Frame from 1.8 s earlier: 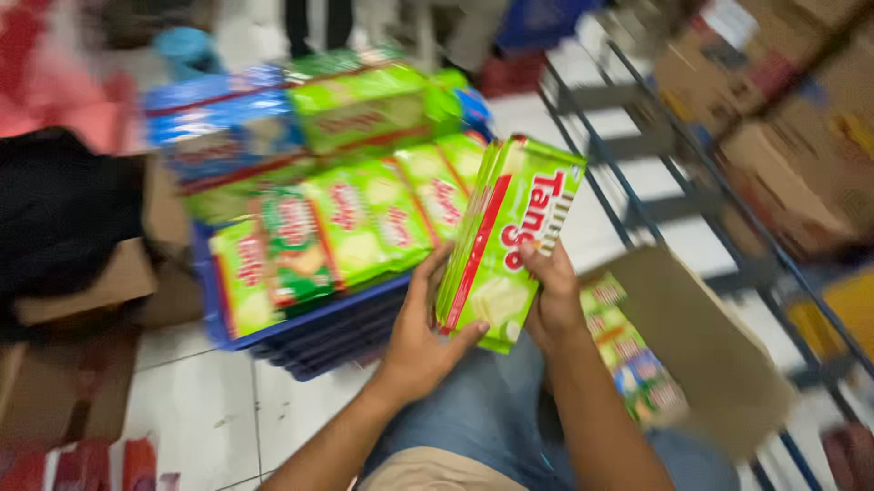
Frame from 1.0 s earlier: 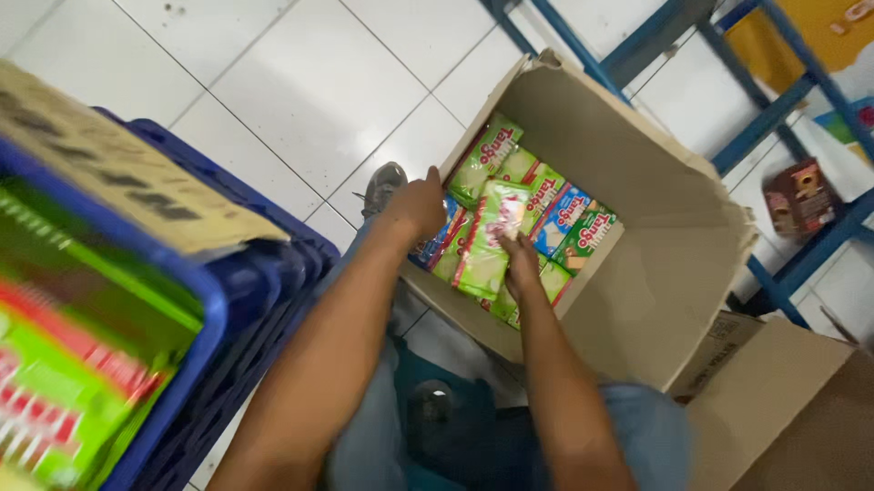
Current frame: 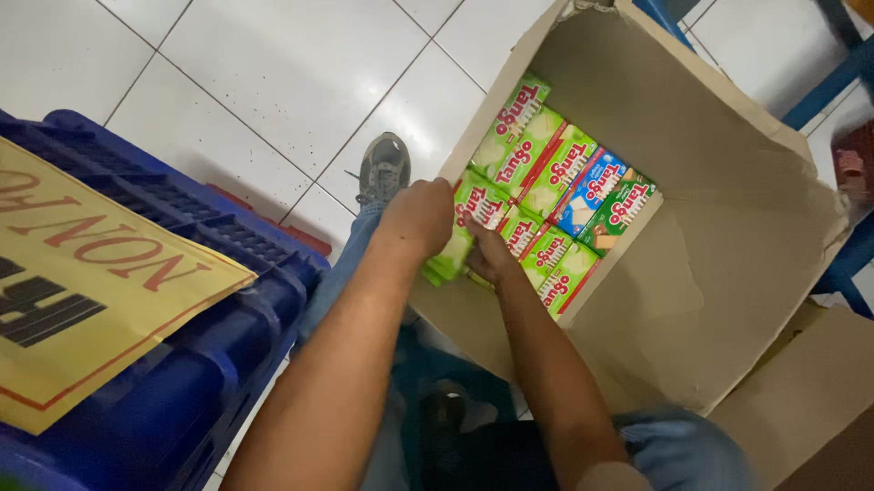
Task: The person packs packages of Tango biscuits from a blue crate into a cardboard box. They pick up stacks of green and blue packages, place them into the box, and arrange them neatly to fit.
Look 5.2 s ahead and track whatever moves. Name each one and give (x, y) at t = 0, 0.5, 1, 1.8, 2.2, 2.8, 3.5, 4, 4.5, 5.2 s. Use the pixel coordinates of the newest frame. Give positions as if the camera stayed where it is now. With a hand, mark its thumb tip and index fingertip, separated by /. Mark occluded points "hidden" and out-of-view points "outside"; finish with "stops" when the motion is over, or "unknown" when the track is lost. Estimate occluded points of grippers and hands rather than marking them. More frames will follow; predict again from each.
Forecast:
stack of lime green Tango packs: (467, 225) (463, 215) (463, 210) (464, 201) (461, 210) (461, 210) (446, 212) (448, 225) stops
left hand: (441, 205)/(439, 205) (441, 209)/(435, 207) (443, 214)/(438, 206) (441, 213)/(435, 206) (436, 212)/(435, 195) (437, 215)/(436, 200) (433, 225)/(429, 202) (440, 226)/(419, 200) (410, 481)/(391, 407) outside
right hand: (463, 209)/(449, 219) (455, 209)/(460, 216) (430, 245)/(481, 205) (441, 209)/(486, 193) (447, 206)/(487, 196) (438, 222)/(462, 203) (435, 215)/(459, 216) (438, 258)/(461, 238) (470, 297)/(466, 278) outside

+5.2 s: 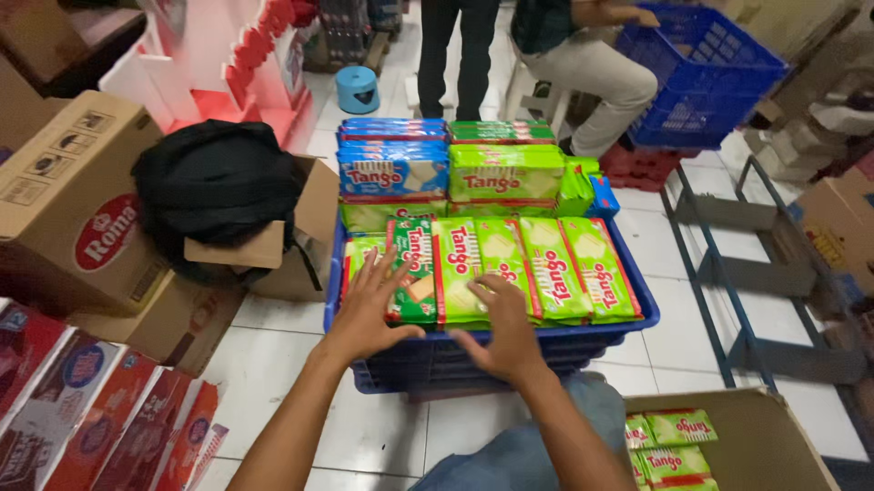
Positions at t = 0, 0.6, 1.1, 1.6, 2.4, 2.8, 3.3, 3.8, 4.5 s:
stack of dark green Tango packs: (412, 270) (400, 264) (377, 317) (578, 404) outside outside outside outside outside
left hand: (423, 342)/(414, 263) (391, 320)/(381, 254) (335, 293)/(358, 293) (578, 408)/(573, 374) (650, 444)/(649, 445) (640, 436)/(635, 439) (657, 448)/(669, 438) (703, 453)/(710, 454) (726, 460)/(742, 461)
right hand: (451, 336)/(469, 284) (395, 322)/(387, 283) (375, 347)/(354, 320) outside outside outside outside outside outside

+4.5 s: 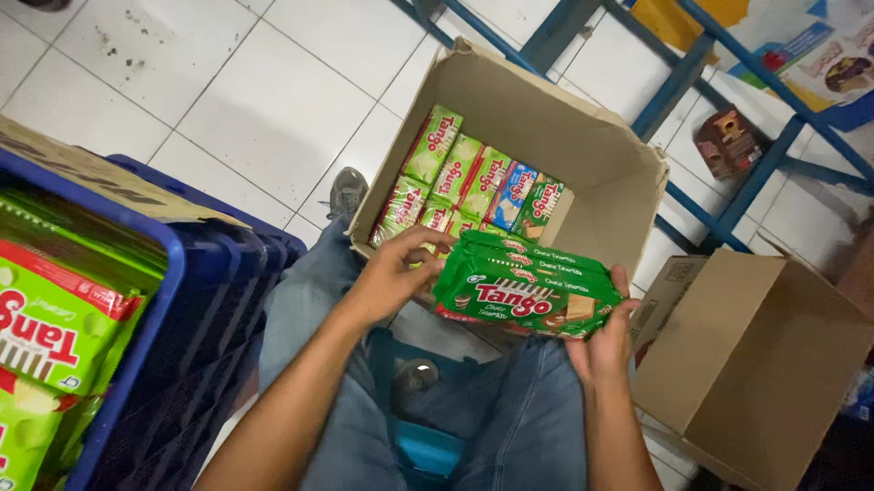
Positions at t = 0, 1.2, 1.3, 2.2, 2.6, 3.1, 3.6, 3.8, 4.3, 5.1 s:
stack of dark green Tango packs: (527, 286) (517, 286) (515, 283) (490, 287) (485, 293) (488, 295) (479, 296) (474, 292) (470, 296) (451, 230)
left hand: (442, 260)/(454, 241) (432, 247)/(435, 242) (431, 243)/(433, 240) (411, 221)/(417, 230) (414, 224)/(420, 233) (417, 228)/(423, 238) (412, 225)/(414, 234) (405, 223)/(407, 232) (421, 219)/(424, 226) (394, 172)/(378, 150)
right hand: (638, 301)/(618, 265) (628, 298)/(607, 265) (627, 298)/(606, 264) (580, 295)/(584, 267) (576, 292)/(573, 280) (584, 291)/(600, 276) (575, 298)/(565, 293) (568, 298)/(565, 286) (526, 317)/(541, 263) (453, 221)/(462, 213)

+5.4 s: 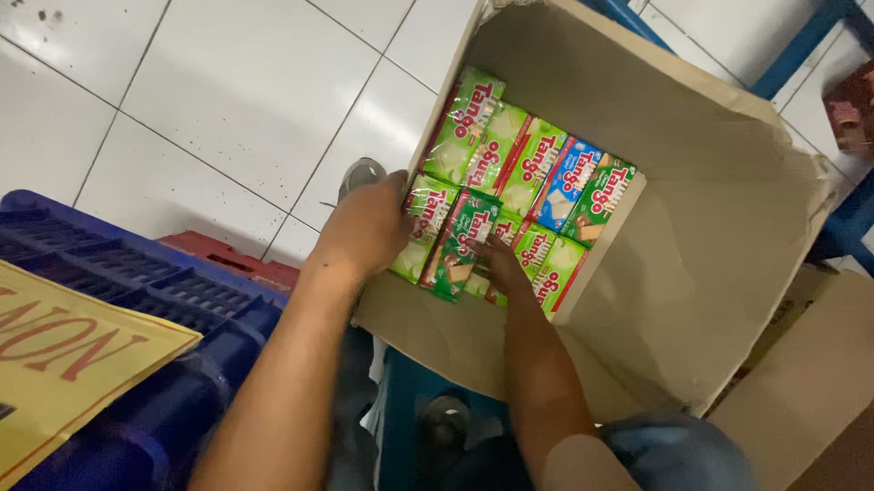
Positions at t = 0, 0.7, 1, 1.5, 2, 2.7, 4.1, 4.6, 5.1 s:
stack of dark green Tango packs: (460, 244) (459, 248) (451, 192) (466, 227) stops
left hand: (412, 221)/(404, 181) (396, 216)/(408, 184) (320, 227)/(330, 158) (363, 181)/(357, 158) outside outside unknown
right hand: (471, 241)/(486, 235) (441, 258)/(473, 237) (431, 220)/(472, 181) (482, 284)/(495, 285) (321, 407)/(317, 372) outside unknown

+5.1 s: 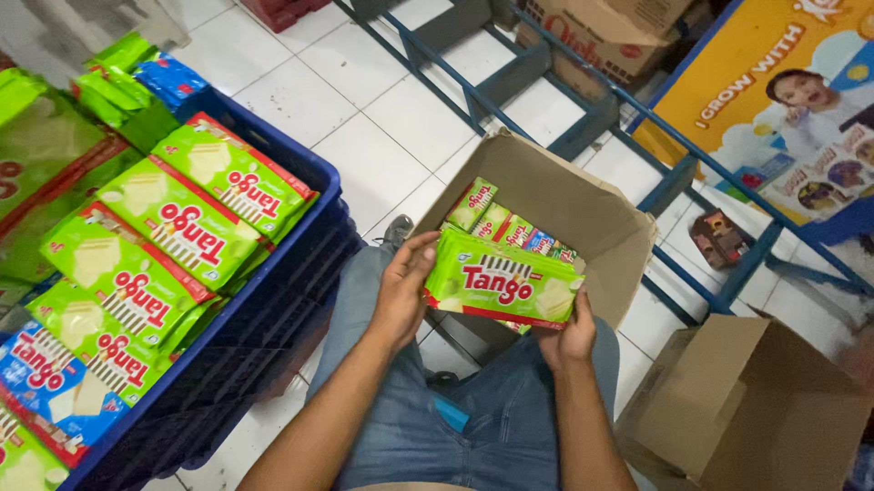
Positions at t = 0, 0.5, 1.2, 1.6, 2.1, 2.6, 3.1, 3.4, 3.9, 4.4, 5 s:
stack of lime green Tango packs: (504, 280) (514, 276) (532, 216) (537, 202) (525, 215) (505, 229) (501, 228) (500, 215) (503, 204) (501, 208) (501, 215)
left hand: (437, 254)/(439, 232) (443, 231)/(452, 227) (482, 164)/(497, 177) (529, 155)/(530, 160) (482, 187)/(460, 168) (479, 198)/(462, 171) stops
right hand: (580, 284)/(553, 267) (591, 284)/(559, 265) (600, 247)/(594, 235) (556, 224)/(536, 203) (529, 207)/(523, 223) (517, 230)/(512, 236) (508, 231)/(510, 232) (499, 214)/(522, 207) (484, 214)/(493, 199) (477, 221)/(489, 205) (504, 219)/(516, 221)

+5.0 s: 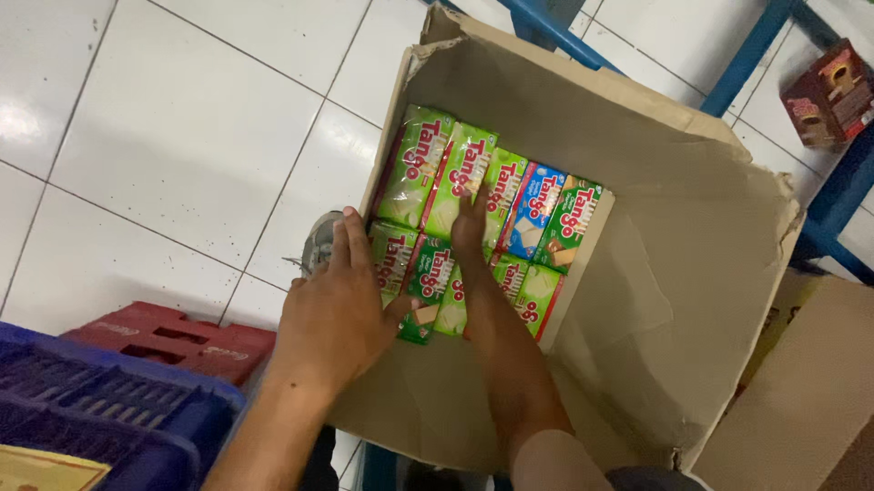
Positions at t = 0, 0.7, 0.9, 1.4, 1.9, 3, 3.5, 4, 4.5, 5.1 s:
left hand: (414, 302)/(349, 213) (413, 307)/(351, 213) (411, 308)/(352, 213) (383, 288)/(327, 201) outside outside outside unknown
right hand: (466, 191)/(488, 178) (448, 246)/(463, 244) (453, 269)/(467, 280) (419, 306)/(443, 314) (398, 431)/(394, 396) outside unknown

